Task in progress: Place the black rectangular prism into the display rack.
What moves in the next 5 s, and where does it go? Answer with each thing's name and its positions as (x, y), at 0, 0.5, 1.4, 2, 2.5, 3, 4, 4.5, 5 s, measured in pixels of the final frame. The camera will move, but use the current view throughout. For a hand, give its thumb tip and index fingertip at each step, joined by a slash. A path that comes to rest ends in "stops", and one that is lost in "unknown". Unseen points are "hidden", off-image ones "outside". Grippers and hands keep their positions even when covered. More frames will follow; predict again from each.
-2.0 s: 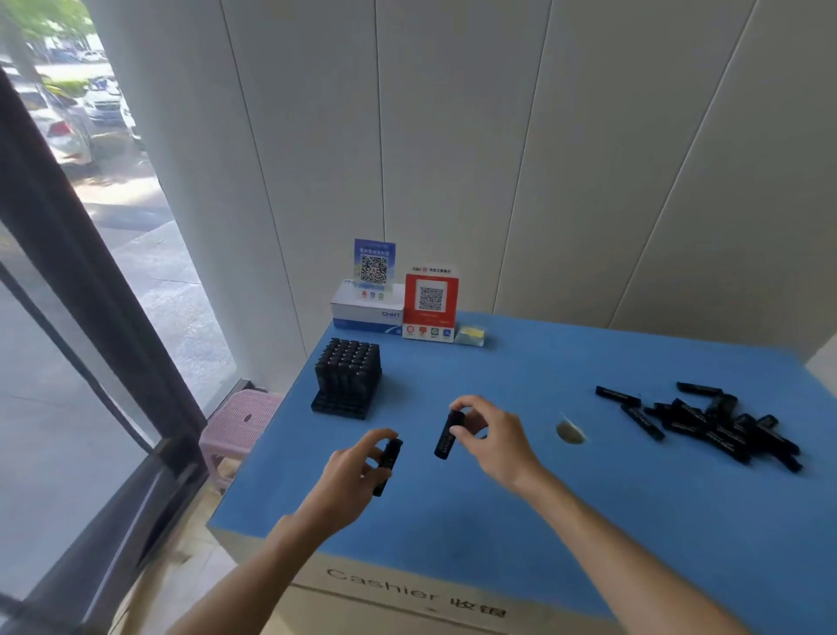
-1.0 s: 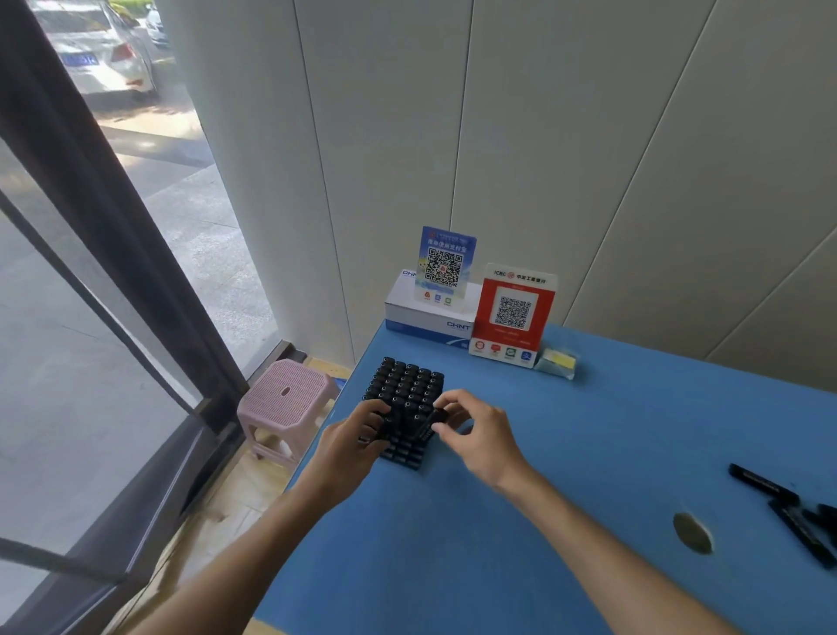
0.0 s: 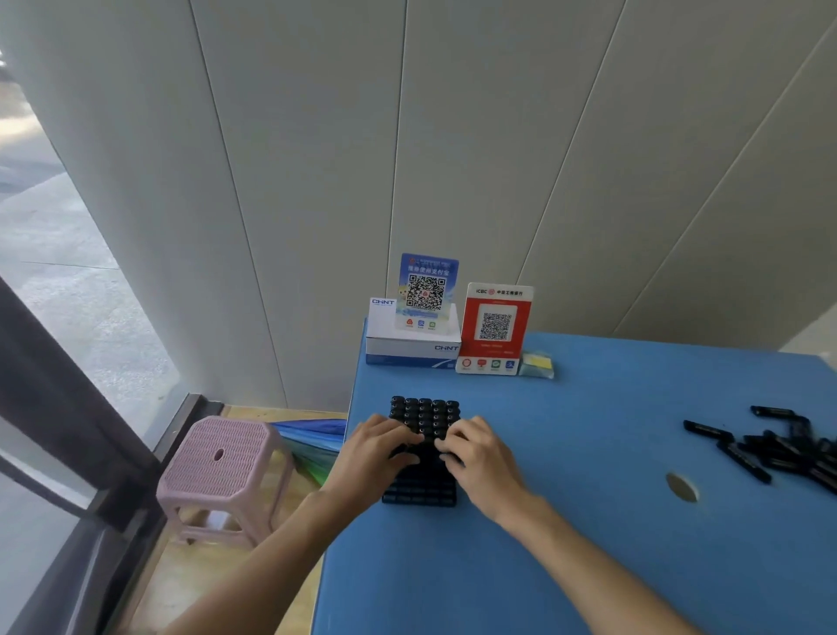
black rectangular lighter: (745, 461) (745, 461) (745, 461) (745, 461) (745, 461) (745, 461) (765, 480) (829, 507) outside
black rectangular lighter: (823, 478) (823, 478) (823, 478) (823, 478) (823, 478) (823, 478) (826, 492) outside outside
left hand: (416, 461)/(418, 437) (413, 459)/(413, 450) (407, 464)/(413, 442) (536, 514)/(536, 468) (724, 623)/(718, 573) (769, 519)/(759, 487) (767, 477)/(768, 468) outside outside
right hand: (444, 463)/(440, 452) (446, 464)/(441, 457) (440, 476)/(433, 439) (640, 517)/(644, 469) outside outside outside outside outside

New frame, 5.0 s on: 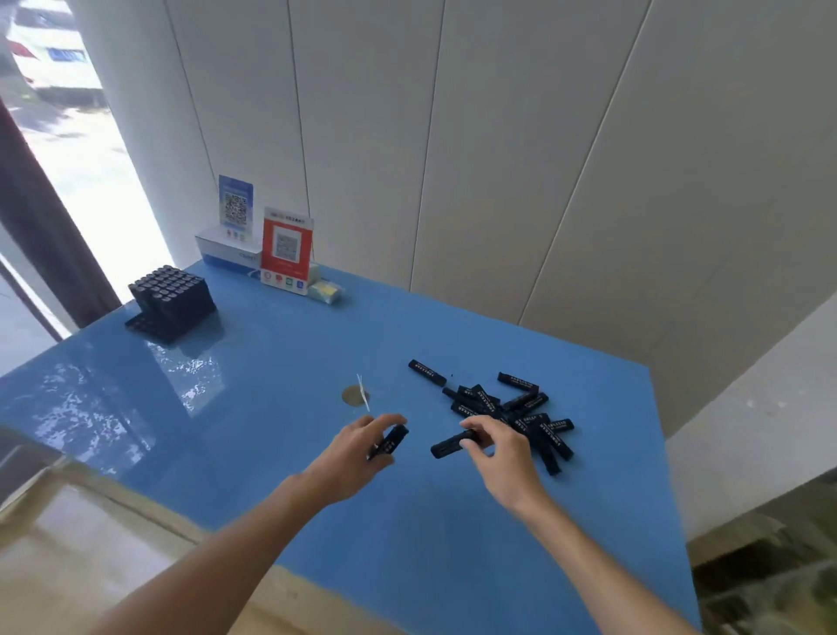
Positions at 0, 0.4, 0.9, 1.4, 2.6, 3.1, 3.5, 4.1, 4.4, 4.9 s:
black rectangular lighter: (388, 443) (263, 420) (131, 381) (110, 328) (123, 297) (131, 297) (132, 300) hidden hidden hidden
black rectangular lighter: (454, 444) (321, 407) (209, 362) (169, 308) (143, 299) (143, 295) hidden hidden hidden hidden
left hand: (392, 454)/(405, 421) (267, 428)/(273, 397) (136, 387)/(137, 355) (111, 328)/(121, 302) (118, 297)/(126, 283) (125, 297)/(131, 286) (124, 296)/(132, 288) (133, 310)/(144, 287) (181, 348)/(193, 323) (277, 476)/(298, 449)
right hand: (463, 441)/(459, 426) (328, 403)/(331, 395) (210, 358)/(213, 349) (170, 301)/(175, 294) (147, 305)/(143, 296) (146, 304)/(142, 285) (157, 317)/(154, 303) (164, 320)/(190, 305) (213, 372)/(235, 357) (318, 523)/(341, 499)

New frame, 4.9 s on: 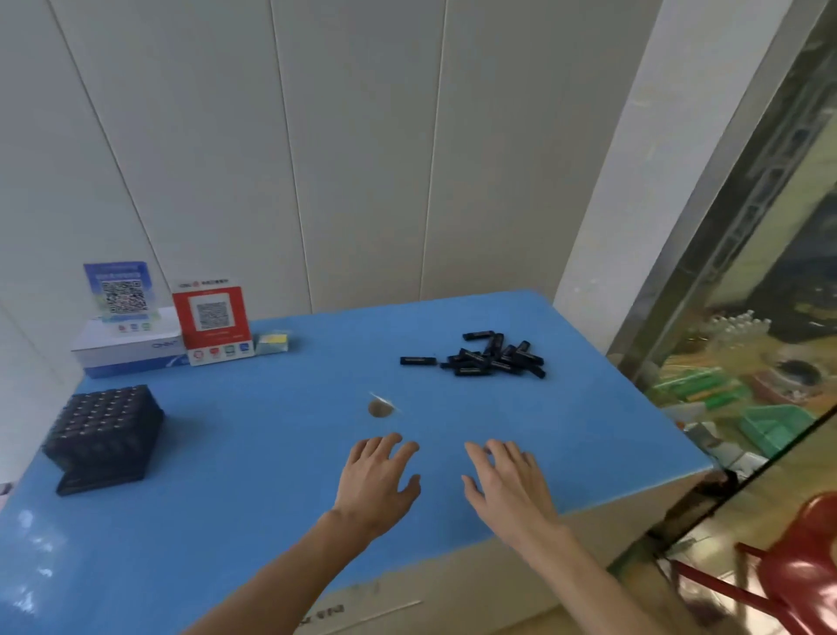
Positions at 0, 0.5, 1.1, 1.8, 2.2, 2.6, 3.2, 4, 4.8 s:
black rectangular lighter: (471, 371) (471, 371) (471, 371) (481, 376) (486, 381) (490, 384) (488, 401) (304, 472) (140, 480)
black rectangular lighter: (534, 369) (534, 369) (534, 369) (534, 369) (534, 372) (541, 366) (524, 376) (364, 437) (208, 437)
left hand: (416, 483)/(412, 455) (475, 435)/(470, 419) (480, 411)/(476, 393) (481, 383)/(480, 375) (484, 389)/(487, 380) (490, 398)/(495, 377) (494, 406)/(488, 384) (316, 482)/(308, 449) (155, 479)/(138, 438)
right hand: (470, 490)/(476, 461) (531, 456)/(534, 429) (552, 415)/(554, 397) (548, 377)/(550, 379) (543, 381)/(548, 382) (554, 369)/(552, 373) (540, 379)/(541, 377) (380, 429)/(390, 433) (209, 412)/(212, 413)

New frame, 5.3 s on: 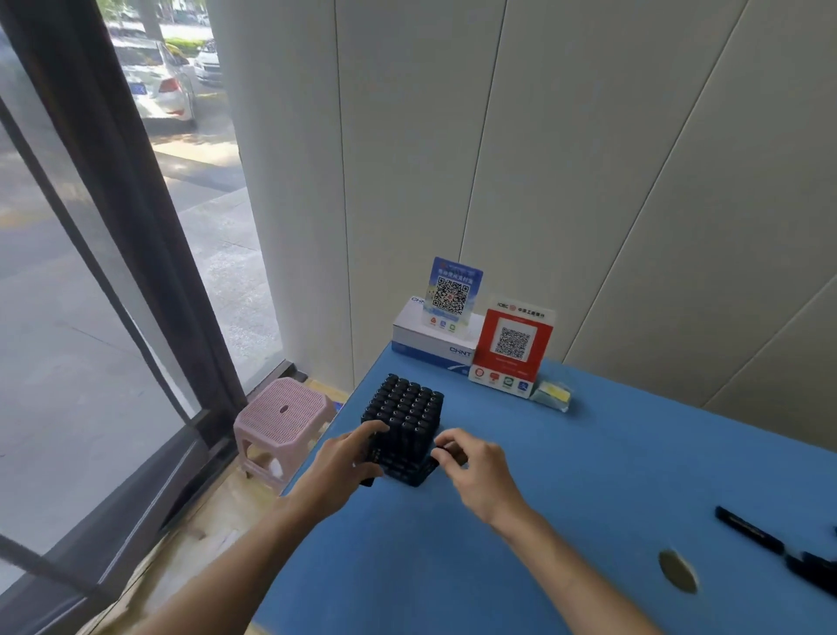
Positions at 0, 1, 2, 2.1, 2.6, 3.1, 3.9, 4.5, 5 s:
black rectangular lighter: (373, 458) (371, 429) (371, 427) (372, 428) hidden hidden hidden hidden hidden
black rectangular lighter: (437, 458) (421, 438) (413, 442) (412, 443) hidden hidden hidden hidden hidden
left hand: (382, 468)/(388, 427) (373, 435)/(373, 421) (374, 429)/(381, 421) (375, 429)/(378, 423) (412, 455)/(425, 426) (601, 633)/(608, 594) outside outside outside
right hand: (434, 450)/(433, 445) (418, 437)/(423, 424) (414, 441)/(414, 434) (414, 441)/(414, 432) (464, 468)/(477, 438) outside outside outside outside

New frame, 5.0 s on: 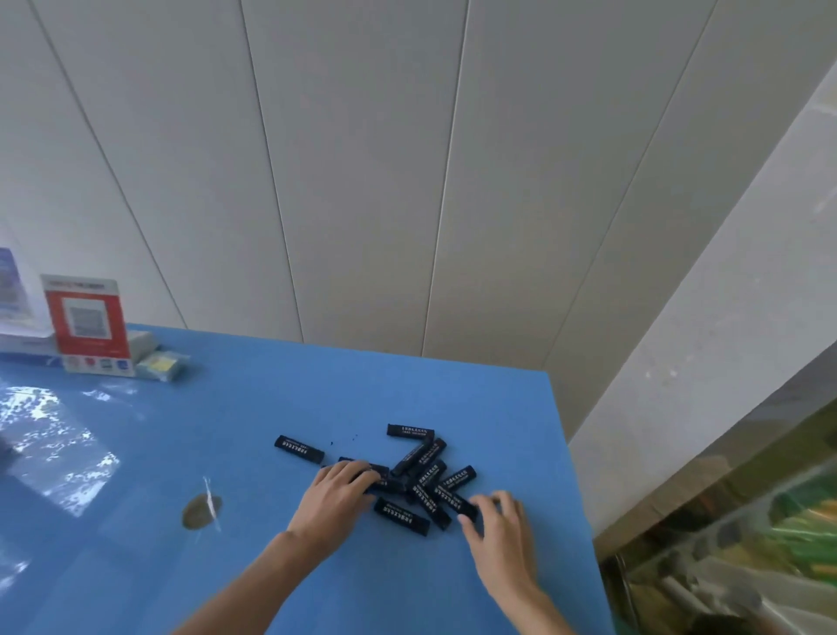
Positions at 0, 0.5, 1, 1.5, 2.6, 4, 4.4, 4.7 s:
black rectangular lighter: (382, 482) (368, 498) (272, 573) outside outside outside outside outside
black rectangular lighter: (455, 501) (465, 488) (366, 548) outside outside outside outside outside
left hand: (368, 515)/(378, 489) (354, 519)/(372, 489) (266, 590)/(286, 536) outside outside outside outside outside
right hand: (455, 537)/(467, 519) (474, 500)/(474, 490) (384, 546)/(377, 531) outside/(56, 634) outside outside outside outside

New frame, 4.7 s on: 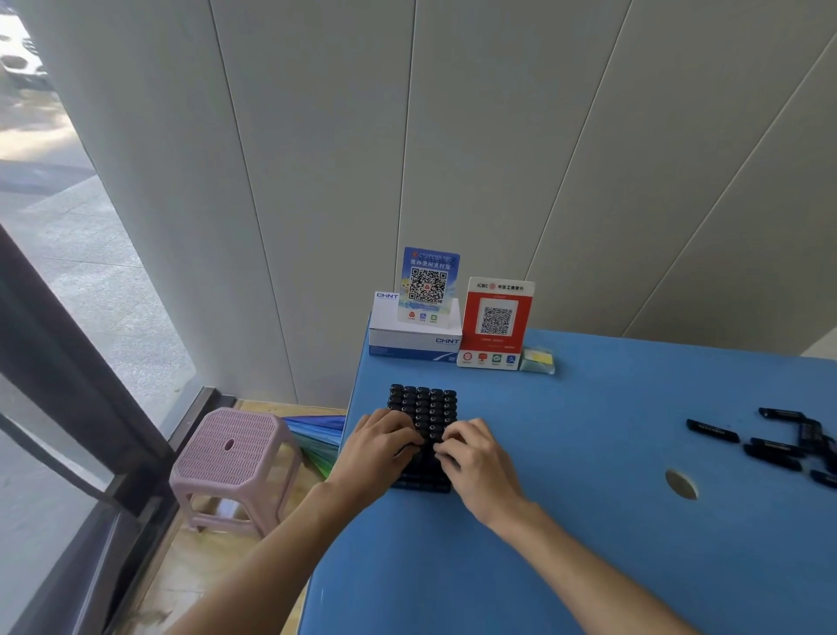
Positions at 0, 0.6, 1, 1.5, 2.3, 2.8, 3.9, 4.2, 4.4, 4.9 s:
black rectangular lighter: (772, 457) (772, 457) (772, 457) (772, 457) (775, 460) (794, 483) outside (784, 631) (727, 612) (523, 531)
black rectangular lighter: outside outside outside outside outside outside outside outside (790, 543) (595, 472)
left hand: (414, 455)/(419, 443) (494, 469)/(496, 436) (673, 553)/(667, 521) (816, 600)/(801, 575) (775, 483)/(785, 463) (798, 526)/(805, 490) outside outside/(799, 598) (737, 628)/(741, 576) (531, 540)/(526, 498)
right hand: (439, 461)/(439, 454) (564, 486)/(570, 457) (809, 566)/(802, 530) outside outside outside outside outside (816, 541)/(805, 527) (607, 472)/(602, 464)

